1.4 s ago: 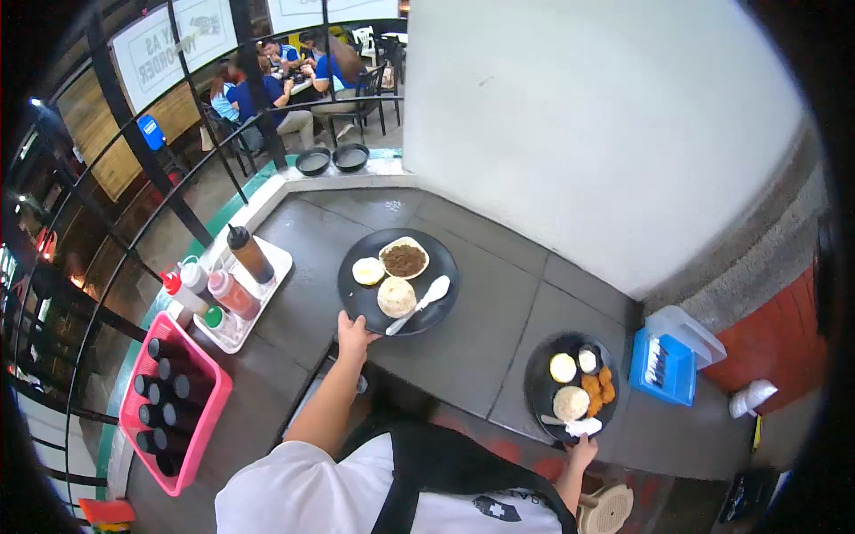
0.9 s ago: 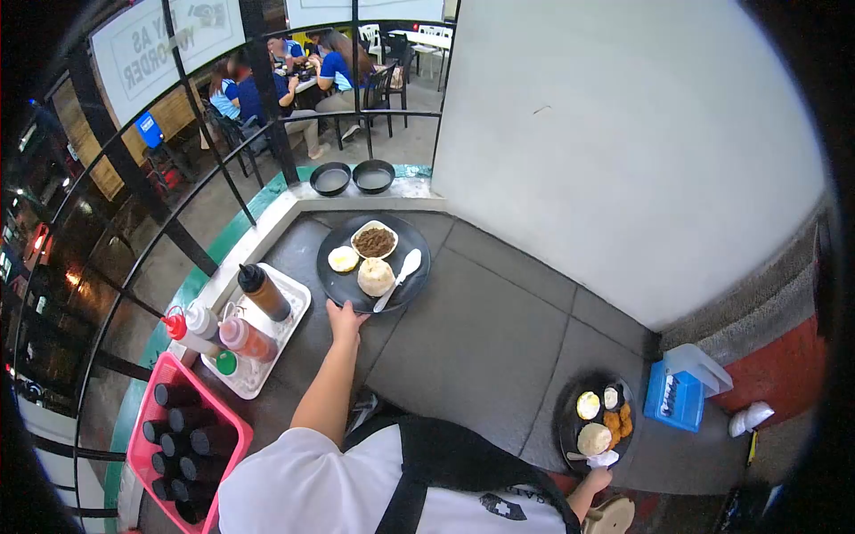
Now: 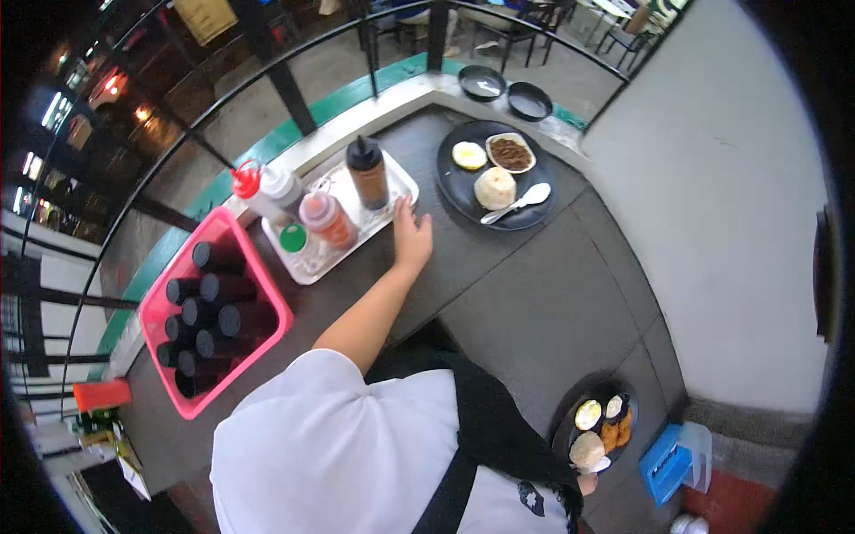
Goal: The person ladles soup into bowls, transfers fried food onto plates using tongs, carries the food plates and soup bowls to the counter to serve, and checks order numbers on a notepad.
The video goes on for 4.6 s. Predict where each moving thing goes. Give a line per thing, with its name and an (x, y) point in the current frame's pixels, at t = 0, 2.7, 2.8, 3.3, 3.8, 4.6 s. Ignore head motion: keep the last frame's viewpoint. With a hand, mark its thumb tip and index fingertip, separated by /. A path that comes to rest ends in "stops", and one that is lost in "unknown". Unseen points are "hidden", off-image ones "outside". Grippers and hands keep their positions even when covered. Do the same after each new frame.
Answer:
black plate with fried food, egg and rice: (596, 427) hidden (537, 309) stops

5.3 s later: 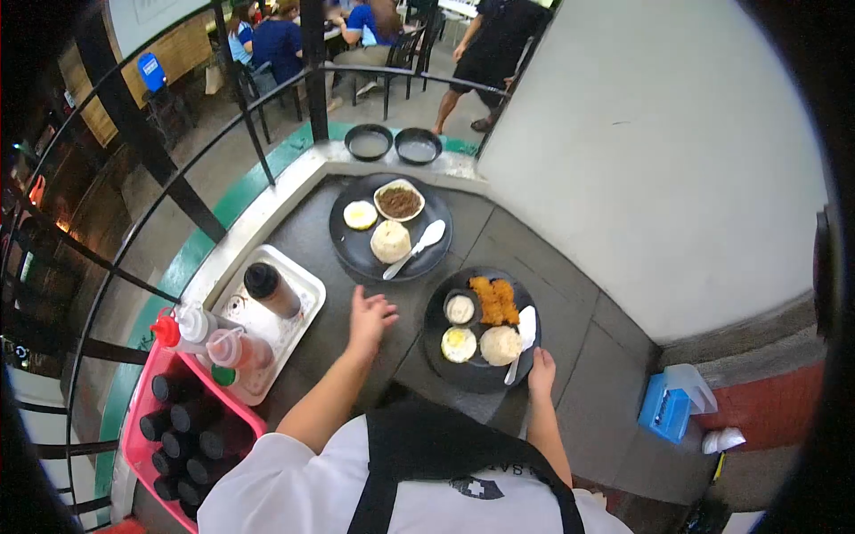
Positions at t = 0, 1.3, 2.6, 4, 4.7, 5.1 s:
black plate with beef, egg and rice: (390, 227) (394, 234) (393, 228) (393, 174) (399, 155) (417, 163)
left hand: (384, 301)/(361, 286) (362, 278)/(350, 265) (357, 274)/(344, 260) (367, 218)/(351, 209) (376, 193)/(363, 188) (384, 222)/(381, 223)

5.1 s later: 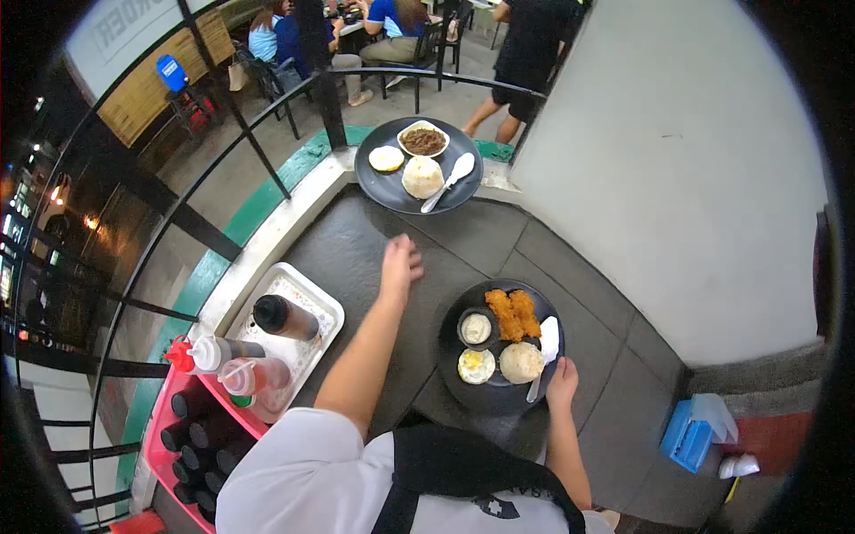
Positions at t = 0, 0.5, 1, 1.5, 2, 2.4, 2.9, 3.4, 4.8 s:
black plate with fried food, egg and rice: (501, 347) (451, 300) (479, 313) (472, 391) stops
left hand: (405, 238)/(403, 237) (391, 372)/(382, 352) outside outside outside outside unknown
right hand: (562, 358)/(558, 361) (523, 299)/(522, 303) (562, 326)/(562, 319) outside outside unknown

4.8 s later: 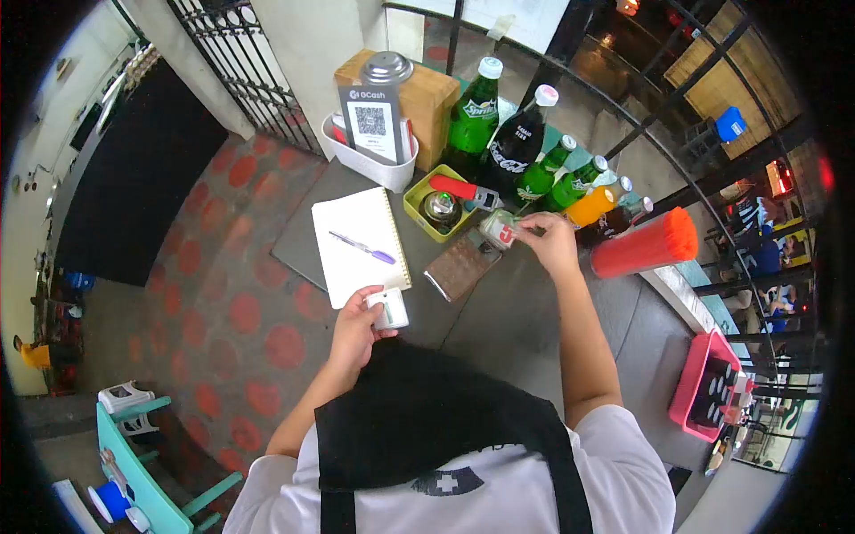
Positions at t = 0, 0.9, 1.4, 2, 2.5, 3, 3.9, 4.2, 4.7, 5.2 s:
small white number cards with green digit: (387, 310) (390, 293) (385, 294) (358, 292) (357, 279) (402, 262) (426, 201) (433, 206) stops
brown calculator: (462, 266) (462, 266) (462, 266) (462, 266) (462, 266) (462, 266) (462, 266) (462, 266) (462, 266) (500, 297)
left hand: (380, 304)/(382, 287) (364, 292)/(378, 292) (324, 299)/(341, 297) (300, 271)/(339, 263) (314, 244)/(355, 262) (376, 231)/(391, 242) (369, 240)/(374, 235) (416, 222)/(421, 211) (441, 244)/(445, 220) (507, 337)/(492, 298)
right hand: (524, 230)/(526, 224) (394, 323)/(388, 320) (383, 307)/(388, 268) (350, 305)/(353, 268) (367, 271)/(360, 261) (388, 262)/(396, 239) (433, 217)/(439, 188) (459, 295)/(468, 273) (506, 441)/(516, 432) (542, 494)/(547, 486)

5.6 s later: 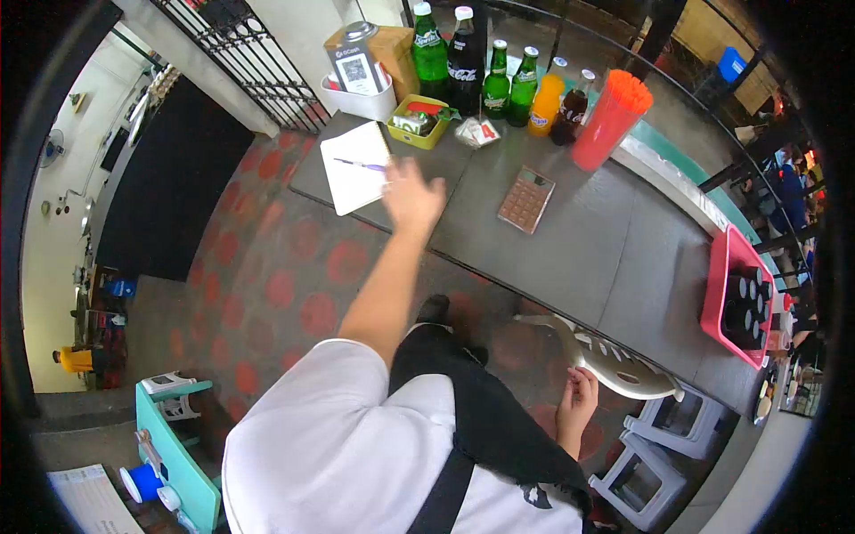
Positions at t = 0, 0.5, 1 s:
white spiral notepad: (358, 167) (360, 162) (352, 204)
purple pen: (361, 164) (361, 164) (357, 199)
left hand: (443, 184)/(410, 160) (376, 198)/(337, 176) (320, 211)/(319, 209)
right hand: (569, 382)/(571, 373) (403, 203)/(401, 181) (371, 203)/(374, 194)

